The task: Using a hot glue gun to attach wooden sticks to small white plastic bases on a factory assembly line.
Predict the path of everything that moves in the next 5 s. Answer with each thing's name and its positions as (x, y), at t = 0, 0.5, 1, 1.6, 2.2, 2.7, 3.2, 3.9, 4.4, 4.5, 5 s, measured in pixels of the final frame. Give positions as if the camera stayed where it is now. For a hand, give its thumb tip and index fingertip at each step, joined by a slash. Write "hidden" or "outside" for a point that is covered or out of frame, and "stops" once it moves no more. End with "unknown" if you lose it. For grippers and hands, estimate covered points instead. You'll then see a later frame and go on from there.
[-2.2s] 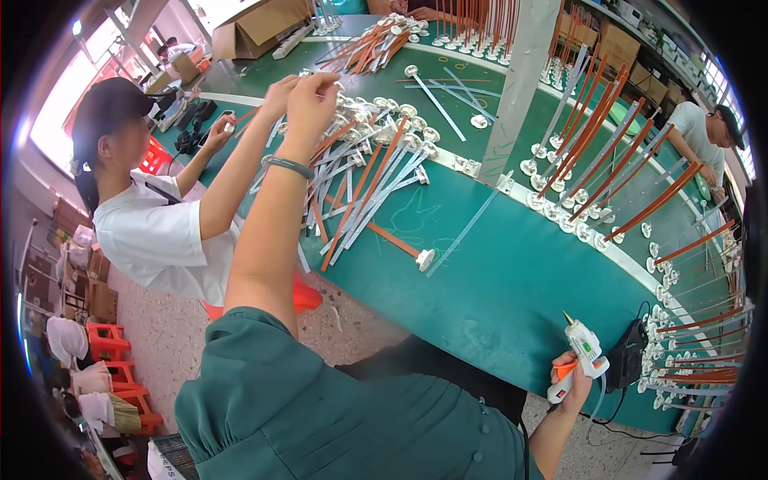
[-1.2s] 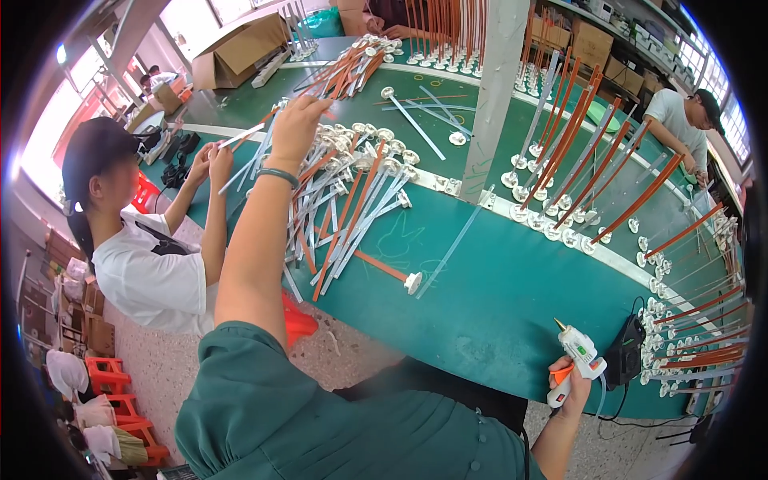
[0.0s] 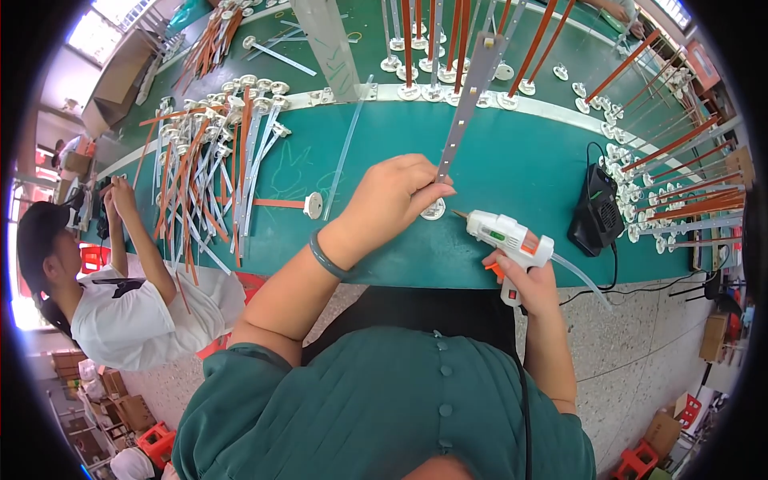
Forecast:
white hot glue gun: (509, 239) (489, 232) (491, 230) (496, 226) (496, 222) (563, 238) (556, 234) (560, 231) (598, 251) (622, 231) (634, 209)
orange-backed strip on white base: (464, 114) (488, 131) (487, 125) (455, 102) (454, 101) (486, 44) (551, 38) (554, 59) (554, 102) (557, 144) (593, 175)
left hand: (445, 193)/(446, 184) (444, 194)/(445, 188) (449, 194)/(446, 189) (445, 186)/(450, 182) (445, 185)/(450, 183) (513, 113)/(519, 107) (546, 86)/(543, 75) (540, 98)/(530, 91) (534, 168)/(524, 164) (529, 199)/(520, 195) (530, 230)/(523, 225)
right hand: (499, 259)/(500, 231) (478, 250)/(486, 229) (481, 248)/(485, 227) (490, 242)/(487, 224) (489, 237)/(486, 226) (567, 255)/(546, 231) (558, 254)/(538, 232) (564, 249)/(543, 224) (576, 274)/(571, 239) (574, 244)/(593, 219) (575, 206)/(601, 187)

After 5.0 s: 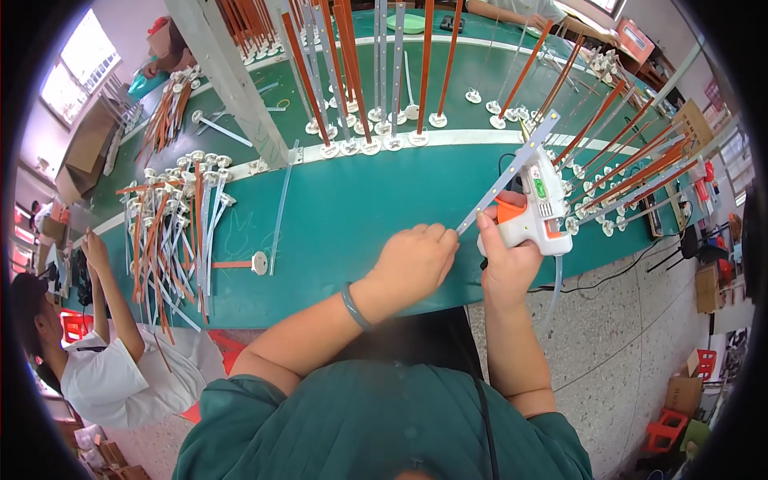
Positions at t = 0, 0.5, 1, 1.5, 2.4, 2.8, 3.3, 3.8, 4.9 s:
white hot glue gun: (542, 202) (544, 215) (559, 159) (529, 163) (579, 215) (574, 219) (524, 237) (469, 236) (477, 241)
orange-backed strip on white base: (500, 184) (500, 204) (506, 149) (504, 154) (455, 74) (453, 73) (462, 75) stops
left hand: (450, 251)/(441, 247) (473, 199)/(476, 186) (378, 162)/(377, 147) (479, 171)/(481, 128) (463, 78)/(455, 54) (464, 75)/(451, 50) (412, 160)/(411, 143) (273, 400)/(271, 397) (392, 243)/(385, 240)
right hand: (480, 218)/(504, 192) (477, 232)/(502, 207) (496, 175)/(524, 152) (475, 178)/(500, 159) (533, 222)/(551, 207) (529, 229)/(545, 214) (505, 260)/(496, 243) (459, 264)/(446, 245) (473, 272)/(454, 244)

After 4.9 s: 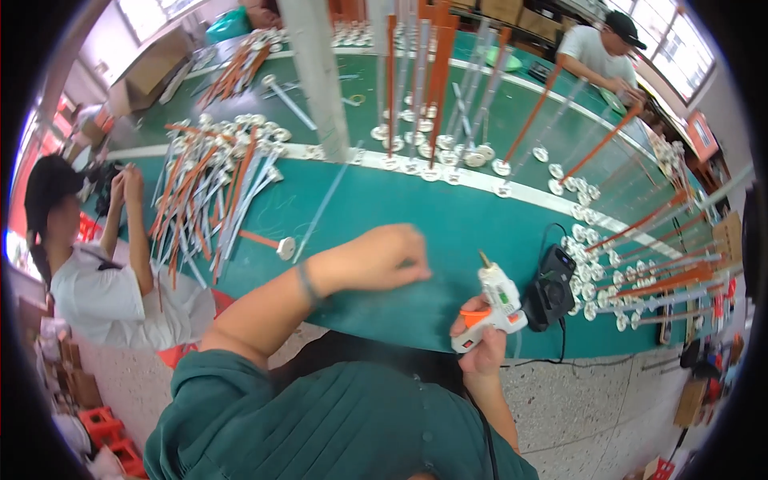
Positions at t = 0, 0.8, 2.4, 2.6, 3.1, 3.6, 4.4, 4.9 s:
white hot glue gun: (500, 300) (510, 289) (503, 288) (503, 289) (497, 292) (497, 290) (444, 294) (442, 290)
orange-backed strip on white base: hidden hidden (185, 193) (208, 235) (350, 210) (418, 314) (437, 189) (437, 185)
left hand: (421, 275)/(415, 270) (282, 287)/(289, 282) (224, 167)/(224, 149) (274, 227)/(285, 206) (381, 272)/(400, 255) (399, 258)/(401, 240) (400, 249)/(398, 246) (400, 249)/(400, 246)
right hand: (487, 328)/(478, 295) (497, 312)/(494, 283) (492, 312)/(489, 283) (493, 314)/(486, 283) (487, 319)/(480, 287) (476, 314)/(476, 288) (434, 311)/(439, 297) (431, 305)/(435, 296)

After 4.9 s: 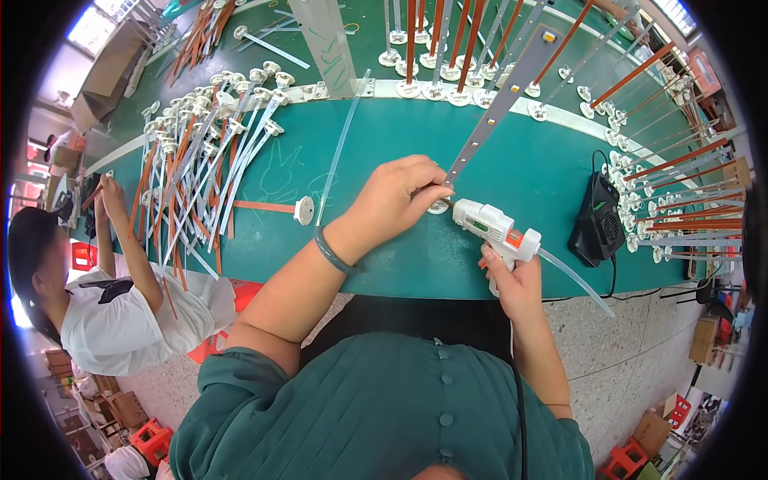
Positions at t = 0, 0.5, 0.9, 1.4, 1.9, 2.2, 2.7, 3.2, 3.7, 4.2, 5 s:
white hot glue gun: (494, 232) (506, 234) (498, 232) (500, 232) (504, 232) (514, 236) (558, 237) (566, 236) (567, 228) (557, 229) (521, 235)
orange-backed strip on white base: (494, 112) (404, 109) (470, 130) (471, 136) (476, 132) (420, 98) (554, 68) (559, 61) (564, 54) stops
orange-backed strip on white base: hidden hidden hidden hidden hidden hidden hidden hidden hidden (152, 98) (469, 93)
left hand: (447, 190)/(445, 186) (436, 193)/(449, 185) (442, 192)/(460, 182) (440, 196)/(460, 184) (439, 196)/(461, 182) (442, 178)/(465, 162) (522, 92)/(530, 77) (511, 108)/(518, 73) (236, 146)/(236, 142) (154, 91)/(160, 91) (446, 176)/(442, 163)
right hand: (485, 250)/(486, 239) (497, 254)/(493, 243) (491, 252)/(489, 238) (494, 251)/(492, 240) (496, 253)/(493, 242) (511, 255)/(505, 237) (548, 261)/(535, 244) (552, 260)/(539, 243) (556, 250)/(547, 233) (543, 250)/(537, 235) (512, 257)/(509, 236)

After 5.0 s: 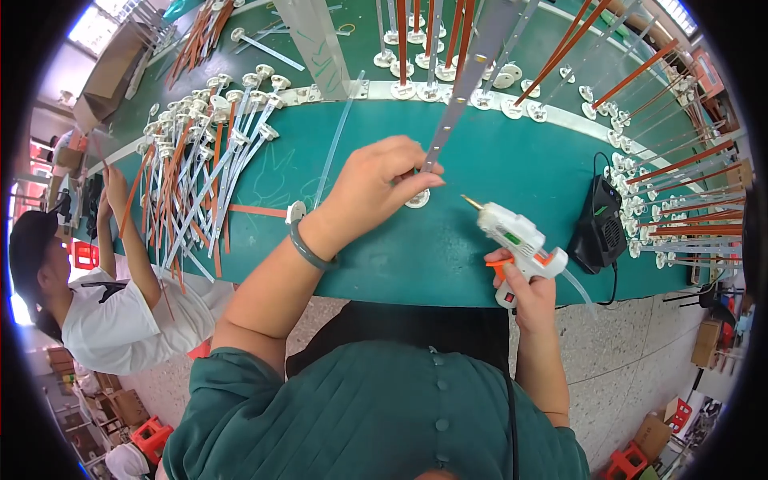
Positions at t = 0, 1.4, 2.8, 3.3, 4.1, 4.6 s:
white hot glue gun: (518, 241) (488, 227) (483, 225) (567, 253) (582, 246) (583, 237)
orange-backed strip on white base: (462, 94) (404, 105) (446, 81) (539, 55) (606, 77) (607, 86)
left hand: (438, 180)/(435, 167) (422, 183)/(428, 176) (424, 179)/(431, 166) (490, 126)/(495, 115) (527, 140)/(534, 108) (157, 147)/(152, 138)
right hand: (508, 264)/(506, 242) (480, 249)/(478, 235) (474, 247)/(474, 235) (551, 274)/(544, 251) (568, 268)/(556, 252) (572, 257)/(562, 240)

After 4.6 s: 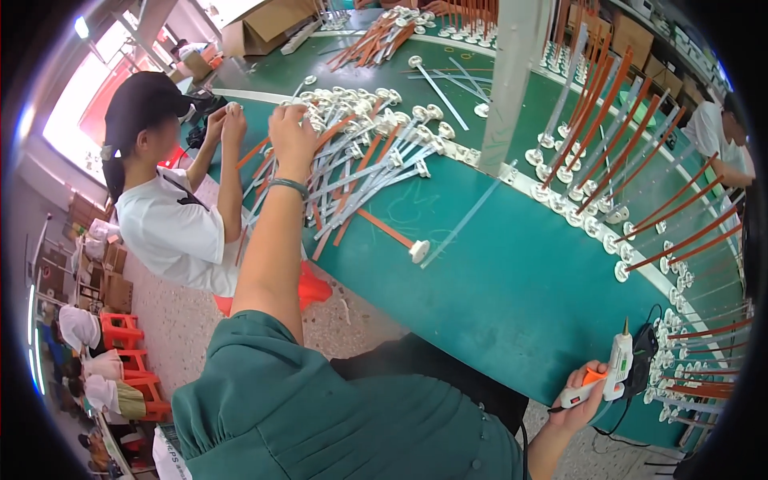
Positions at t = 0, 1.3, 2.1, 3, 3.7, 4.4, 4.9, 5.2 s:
white hot glue gun: (617, 366) (588, 378) (572, 352) (578, 356) (577, 353) (579, 353) (601, 362) (600, 364)
orange-backed strip on white base: hidden (615, 298) (642, 269) (603, 243) (623, 264) (639, 274) (639, 226) (643, 230)
left hand: (310, 116)/(309, 107) (575, 297)/(581, 296) (576, 300)/(577, 296) (567, 299)/(571, 298) (572, 301)/(588, 299) (570, 303)/(584, 303) (620, 249)/(630, 245) (622, 250)/(628, 244)
right hand: (602, 379)/(600, 363) (573, 390)/(575, 373) (559, 362)/(564, 351) (566, 368)/(567, 356) (566, 363)/(565, 356) (567, 366)/(566, 357) (594, 376)/(587, 363) (591, 376)/(584, 364)

